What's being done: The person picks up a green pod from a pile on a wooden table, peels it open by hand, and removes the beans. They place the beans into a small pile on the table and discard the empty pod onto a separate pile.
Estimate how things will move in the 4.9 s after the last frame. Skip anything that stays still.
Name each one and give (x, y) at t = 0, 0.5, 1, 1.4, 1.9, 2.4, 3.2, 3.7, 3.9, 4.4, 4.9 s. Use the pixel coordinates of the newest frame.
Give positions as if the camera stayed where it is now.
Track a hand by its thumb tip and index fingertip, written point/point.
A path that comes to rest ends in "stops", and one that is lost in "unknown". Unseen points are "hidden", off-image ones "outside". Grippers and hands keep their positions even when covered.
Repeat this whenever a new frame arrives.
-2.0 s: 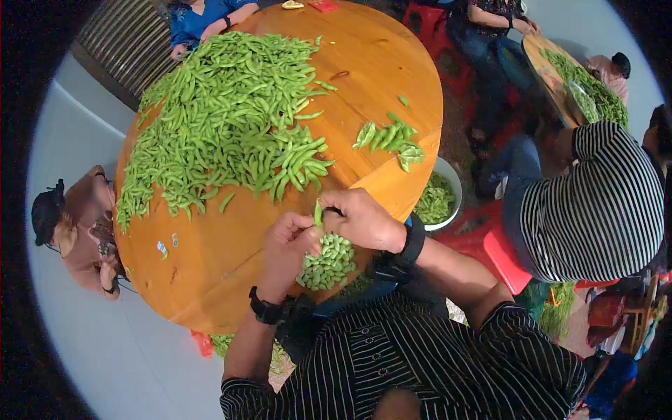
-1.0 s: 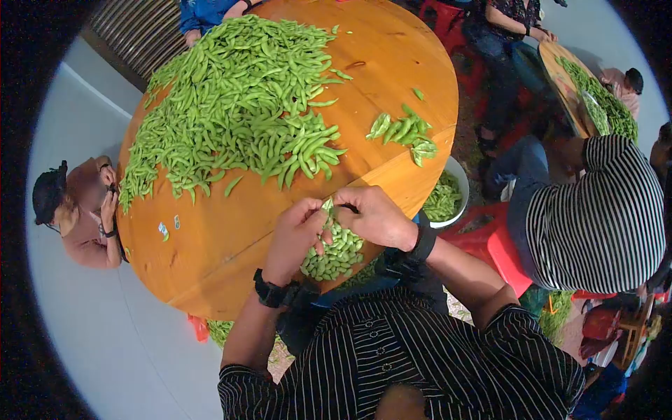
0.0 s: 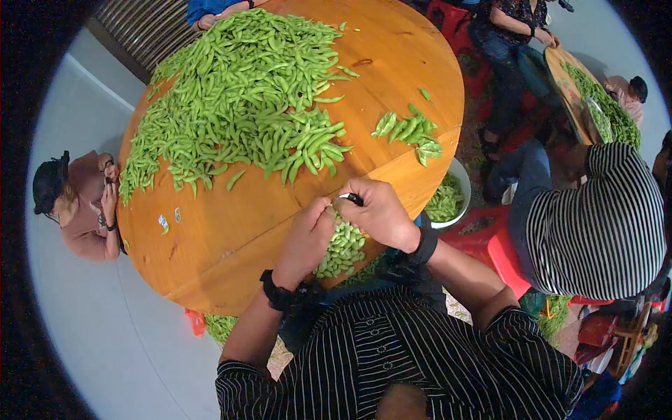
green bean pod: (333, 212) (326, 211) (382, 159) (396, 149) stops
green bean pod: hidden hidden hidden hidden (314, 172) (332, 193) (335, 205) (333, 203) (330, 207) (327, 209) (321, 209)
small black-handled knife: (352, 198) (347, 201) (400, 148) (367, 175) (344, 185) (350, 191) hidden hidden hidden (342, 208) (346, 205)
left hand: (334, 224)/(333, 209) (322, 213)/(325, 208) (338, 227)/(337, 217) (313, 170)/(296, 168) (317, 191)/(312, 189) (332, 208)/(330, 207) (336, 222)/(334, 219) (330, 215)/(324, 206) (320, 207)/(319, 213) (321, 216)/(320, 219) (315, 216)/(314, 208)
right hand: (338, 203)/(340, 206) (335, 203)/(340, 202) (392, 150)/(394, 150) (376, 176)/(374, 166) (342, 191)/(336, 184) (345, 196)/(339, 195) (347, 213)/(348, 215) (344, 212)/(346, 218) (343, 213)/(345, 219) (339, 215)/(338, 204) (341, 211)/(338, 199)

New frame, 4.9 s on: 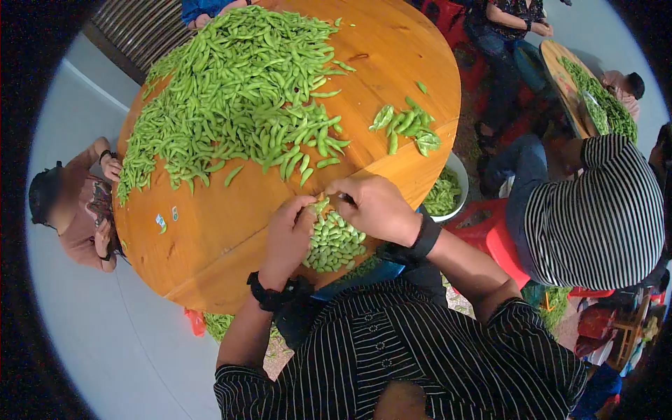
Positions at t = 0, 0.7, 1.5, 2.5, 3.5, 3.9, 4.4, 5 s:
green bean pod: (320, 204) (331, 207) (334, 210) (387, 143) stops
green bean pod: hidden hidden hidden (308, 180) (328, 198) (330, 193) (332, 196) (330, 201)
left hand: (314, 210)/(313, 203) (321, 205)/(319, 205) (324, 213)/(329, 209) (303, 185)/(297, 180) (323, 206)/(321, 206) (326, 200)/(322, 194) stops
right hand: (340, 205)/(337, 193) (339, 208)/(339, 208) (344, 208)/(339, 204) (333, 213)/(326, 204) (347, 206)/(345, 200) (342, 199)/(342, 191) stops

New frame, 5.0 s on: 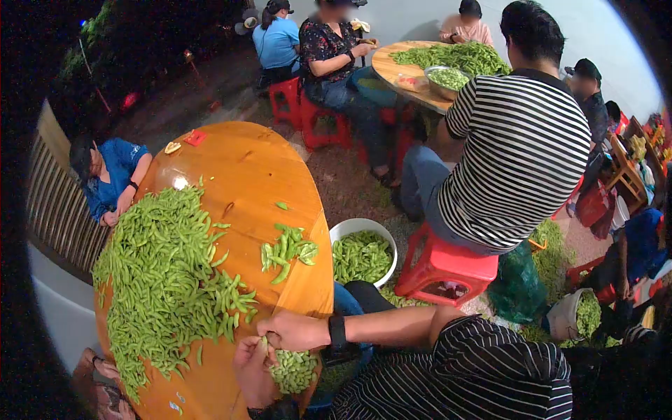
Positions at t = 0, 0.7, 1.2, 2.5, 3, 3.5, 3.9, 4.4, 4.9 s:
small black-handled knife: hidden (276, 330) (272, 327) (285, 252) hidden hidden hidden hidden hidden
pile of shelled beans: (292, 371) (292, 371) (292, 371) (289, 366) (300, 355) (317, 362) (322, 379) hidden hidden
left hand: (263, 344)/(260, 342) (255, 339)/(260, 337) (266, 344)/(265, 341) (279, 374)/(254, 361) (320, 359)/(281, 338) (327, 371)/(304, 354) (315, 378)/(297, 363) (300, 380)/(296, 363) (280, 382)/(285, 368)
right hand: (271, 339)/(268, 335) (270, 336)/(273, 334) (266, 335)/(267, 338) (284, 255)/(281, 249) (255, 294)/(260, 290) (300, 339)/(299, 331) (331, 365)/(326, 361) (349, 295)/(348, 278) (370, 326)/(365, 296)

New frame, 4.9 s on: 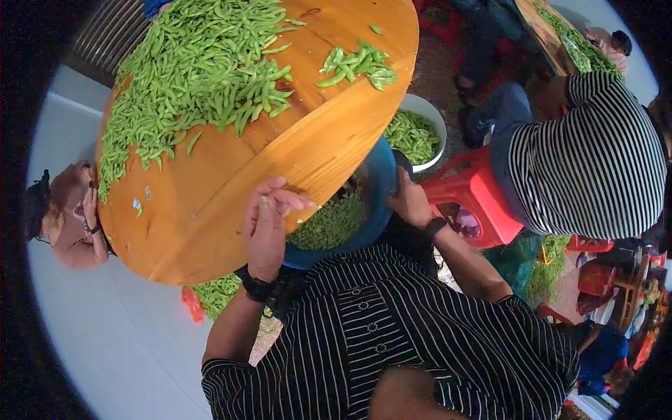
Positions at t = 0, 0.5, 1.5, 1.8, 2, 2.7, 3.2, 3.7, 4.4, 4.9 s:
green bean pod: hidden hidden (266, 120) (287, 127) (284, 130) (287, 138) (289, 143) (280, 147) (280, 139) (278, 136)
small black-handled knife: hidden hidden (335, 150) (309, 129) (308, 131) (298, 136) (295, 140) (293, 143) (296, 137) (297, 133)
blue plastic basin: (338, 213) (338, 212) (329, 223) stops
left hand: (268, 196)/(284, 182) (302, 210)/(310, 200) (264, 118)/(255, 115) (292, 146)/(286, 141) (290, 147)/(284, 141) (290, 156)/(281, 149) (290, 157)/(283, 155) (276, 149)/(282, 156) (278, 141)/(272, 148) (270, 147)/(271, 148)
right hand: (387, 198)/(401, 165) (396, 187)/(396, 173) (333, 154)/(320, 149) (305, 139)/(299, 138) (303, 139)/(296, 137) (299, 136)/(295, 130) (297, 148)/(299, 147) (292, 147)/(292, 152) (283, 142)/(290, 152) (284, 140)/(293, 144)

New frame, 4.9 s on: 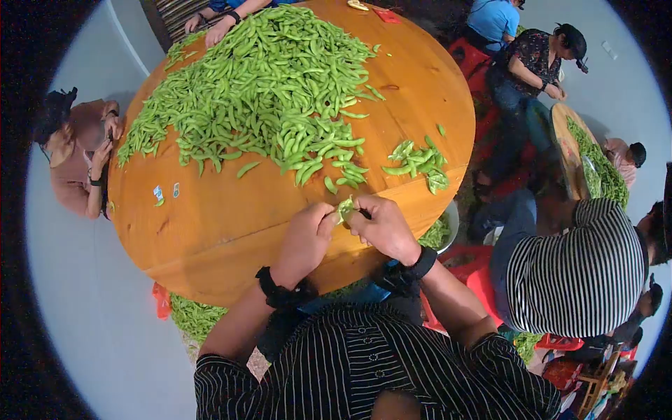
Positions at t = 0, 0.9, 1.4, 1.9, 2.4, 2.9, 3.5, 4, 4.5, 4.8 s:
green bean pod: (344, 208) (341, 209) (345, 211) (345, 209) (345, 209) (344, 213) (418, 171) stops
short green bean pod: (330, 185) (330, 185) (330, 185) (330, 185) (330, 185) (330, 185) (330, 185) (341, 200) (345, 213) (347, 213)
small black-handled knife: (363, 212) (370, 239) (367, 232) (367, 235) (359, 213) (361, 215) (429, 173) (373, 208) (368, 217) (367, 220)
left hand: (336, 216)/(332, 215) (338, 222)/(339, 226) (344, 229)/(336, 224) (342, 220)/(340, 225) (339, 211)/(341, 225) (339, 219)/(341, 223) (337, 222)/(339, 213) (339, 205)/(337, 203) (345, 218)/(343, 217) (345, 223)/(343, 215)
right hand: (351, 215)/(355, 220) (346, 216)/(344, 225) (347, 220)/(346, 213) (348, 218)/(343, 207) (344, 216)/(344, 212) (348, 221)/(350, 216) (426, 176)/(429, 161) (367, 211)/(364, 200) (359, 218)/(353, 213) (360, 224)/(354, 221)

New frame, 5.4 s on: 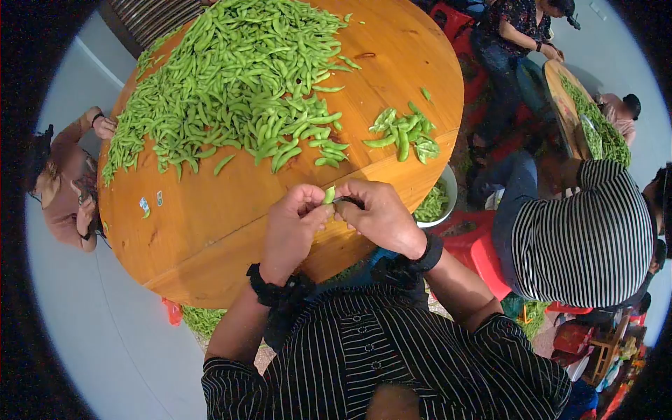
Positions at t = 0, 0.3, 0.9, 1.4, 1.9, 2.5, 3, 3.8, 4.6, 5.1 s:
short green bean pod: (329, 196) (331, 199) (335, 205) (329, 207) (325, 206) (325, 200) (324, 197) (319, 198) (318, 202) (377, 146)
small black-handled knife: (350, 202) (347, 202) (349, 204) (347, 204) (346, 204) (347, 198) (339, 192) (336, 191) (343, 188) (390, 150)
left hand: (328, 208)/(325, 202) (328, 210)/(323, 203) (333, 215)/(326, 208) (333, 214)/(326, 211) (323, 205)/(323, 209) (317, 193)/(320, 199) (321, 202)/(322, 195) (316, 211)/(317, 197) (319, 211)/(318, 201) (319, 200)/(320, 193)
right hand: (342, 204)/(336, 201) (342, 204)/(337, 195) (346, 213)/(344, 211) (338, 213)/(334, 218) (340, 208)/(336, 211) (328, 198)/(328, 203) (327, 195)/(329, 192) (325, 199)/(333, 195) (333, 197)/(330, 188) (385, 152)/(387, 143)

